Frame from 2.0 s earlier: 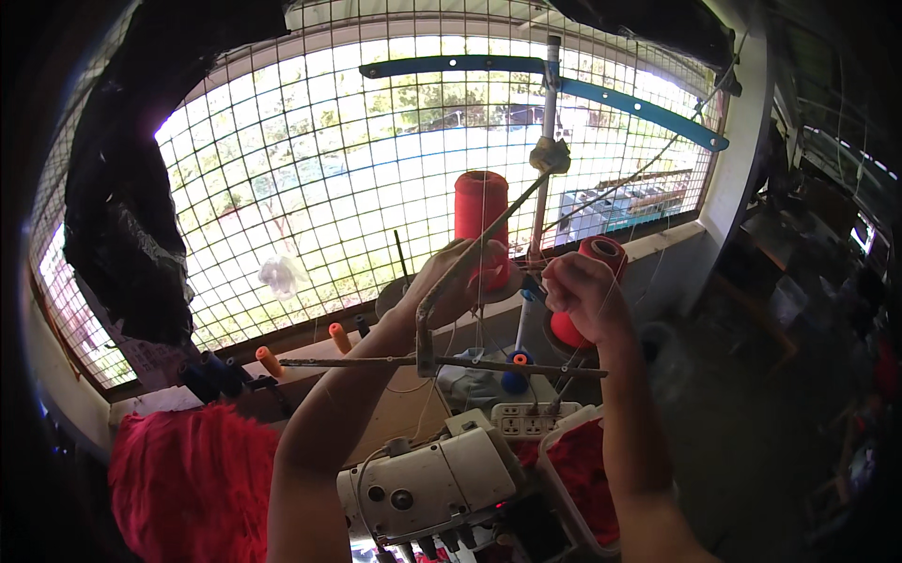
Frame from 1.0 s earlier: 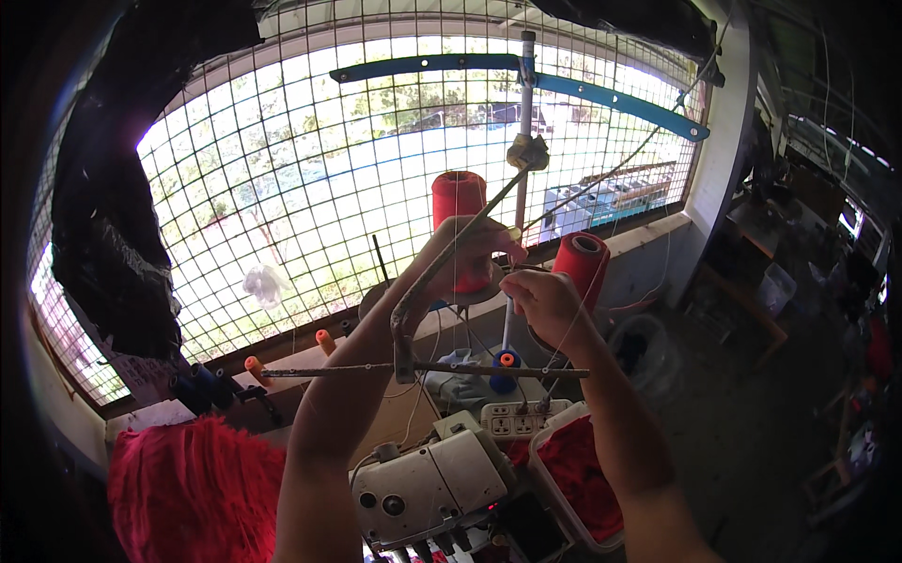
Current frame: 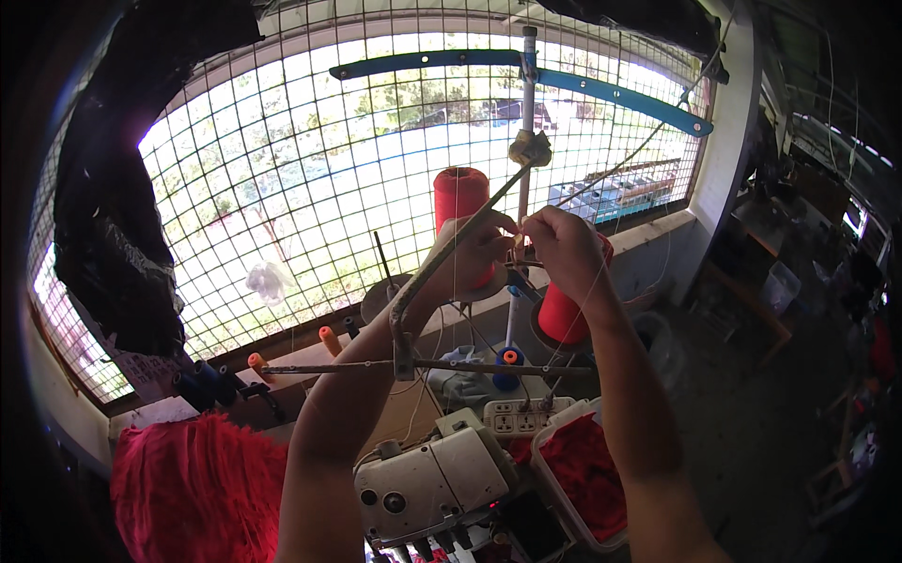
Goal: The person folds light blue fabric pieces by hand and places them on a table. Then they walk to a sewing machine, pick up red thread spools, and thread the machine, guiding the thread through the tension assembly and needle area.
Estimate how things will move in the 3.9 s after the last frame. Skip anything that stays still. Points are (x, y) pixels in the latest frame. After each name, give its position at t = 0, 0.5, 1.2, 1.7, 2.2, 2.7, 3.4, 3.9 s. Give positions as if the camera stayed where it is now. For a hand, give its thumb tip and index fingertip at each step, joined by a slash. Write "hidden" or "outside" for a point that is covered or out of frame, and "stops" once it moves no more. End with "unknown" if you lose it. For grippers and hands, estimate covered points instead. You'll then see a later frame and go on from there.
left hand: (506, 242)/(511, 232) (492, 227)/(492, 232) (493, 223)/(498, 228) (497, 229)/(499, 231) (478, 230)/(477, 230) (387, 384)/(390, 364) (284, 434)/(280, 419) (318, 474)/(311, 440)
right hand: (531, 221)/(532, 231) (514, 238)/(509, 248) (502, 240)/(509, 229) (500, 246)/(509, 235) (560, 277)/(556, 284) (565, 380)/(569, 369) (640, 457)/(640, 444) (629, 481)/(633, 464)

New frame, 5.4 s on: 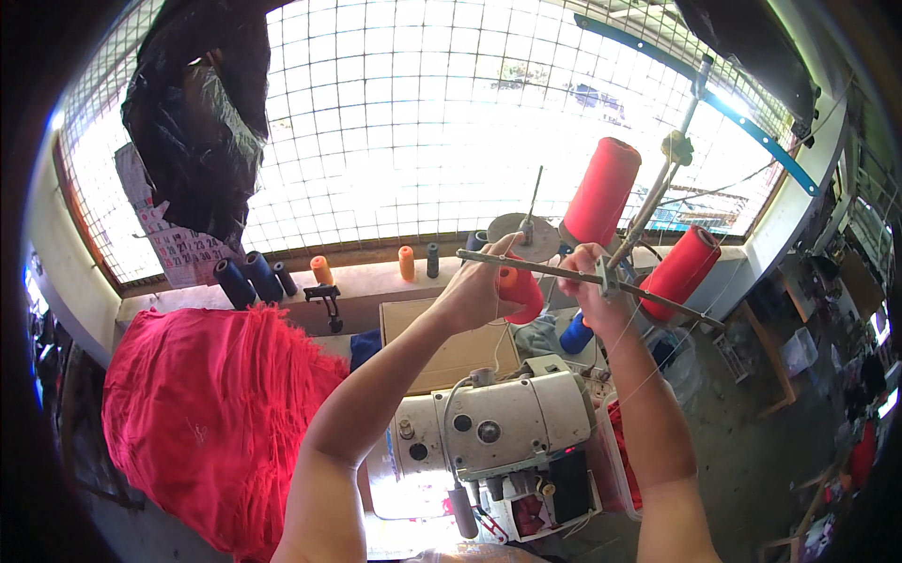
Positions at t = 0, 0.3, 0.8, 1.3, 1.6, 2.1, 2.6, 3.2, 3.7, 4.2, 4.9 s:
small red thread spool: (519, 294) (499, 284) (500, 134) (536, 199) (531, 214) (542, 210) stops
left hand: (517, 311)/(515, 237) (506, 302)/(497, 229) (514, 143)/(473, 87) (551, 200)/(539, 156) (539, 217)/(532, 161) (590, 167)/(592, 157) (558, 98)/(573, 78) (550, 202)/(546, 201) (559, 216)/(557, 211) (567, 192)/(568, 196) (568, 137)/(566, 144)
right hand: (580, 254)/(575, 260) (616, 254)/(611, 268) (622, 292)/(614, 296) (614, 312)/(611, 327) (613, 314)/(610, 330) (644, 287)/(637, 296) (606, 236)/(599, 244) (604, 264)/(602, 272) (572, 227)/(553, 240) (608, 224)/(597, 235) (594, 177)/(585, 184)

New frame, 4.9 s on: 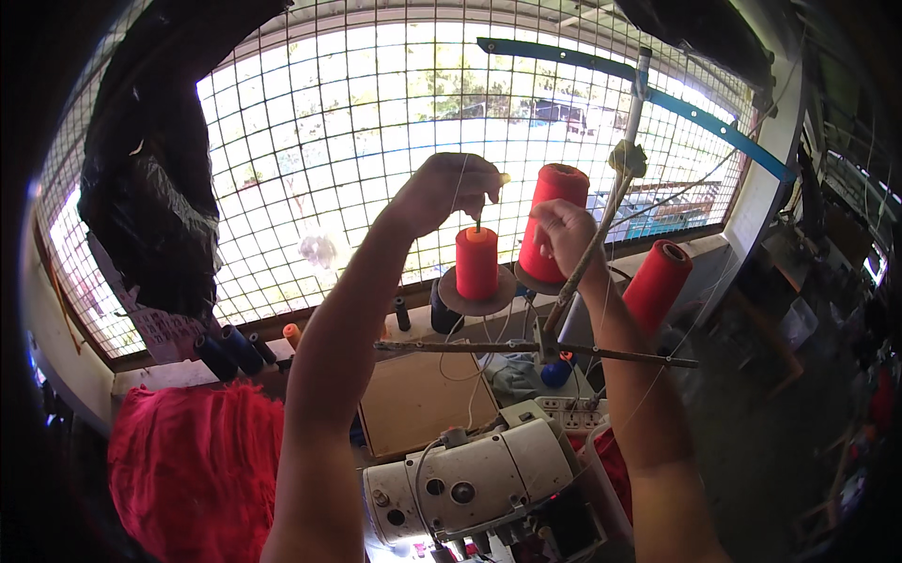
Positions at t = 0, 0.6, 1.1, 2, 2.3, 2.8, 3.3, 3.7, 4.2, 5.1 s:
left hand: (496, 179)/(497, 186) (503, 210)/(505, 209) (488, 215)/(494, 206) (484, 179)/(486, 190) (485, 183)/(491, 191) (493, 188)/(487, 195) (503, 194)/(497, 197) (480, 189)/(469, 190) (418, 252)/(427, 215) outside
right hand: (537, 212)/(530, 221) (529, 203)/(520, 207) (522, 205)/(514, 210) (518, 223)/(523, 203) (499, 213)/(511, 183) (506, 307)/(509, 297) (498, 210)/(493, 214) (536, 260)/(537, 266) (604, 347)/(600, 346) (634, 349)/(629, 344)

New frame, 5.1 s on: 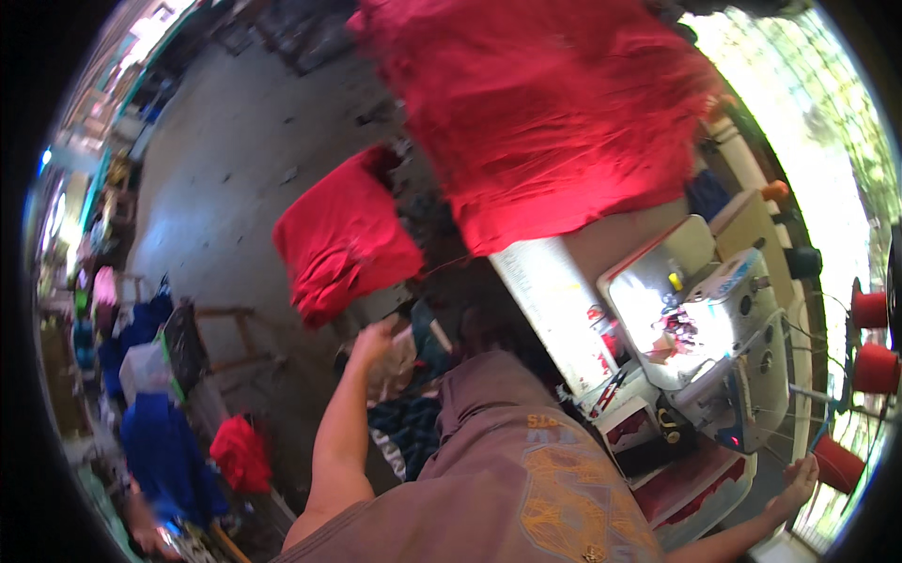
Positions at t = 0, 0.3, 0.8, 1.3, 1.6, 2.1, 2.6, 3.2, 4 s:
metal presser foot arm: hidden hidden (666, 307) (666, 307) (666, 307) (670, 307) (665, 282) (690, 241) (692, 236)
chair with striped cushion: (402, 401) (404, 352) (450, 339) (500, 331) stops
left hand: (393, 340)/(389, 329) (410, 355)/(397, 354) (392, 346)/(394, 349) (641, 266)/(635, 269) (770, 239)/(753, 223) (757, 226)/(744, 225) (762, 231)/(752, 222) (643, 231)/(659, 235) (647, 226)/(656, 226)
right hand: (810, 459)/(809, 453) (767, 500)/(763, 498) (606, 458)/(611, 456) (617, 367)/(635, 357) (616, 345)/(659, 325) (612, 345)/(655, 329) (581, 320)/(627, 297) (554, 399)/(570, 385) (550, 401)/(564, 389)

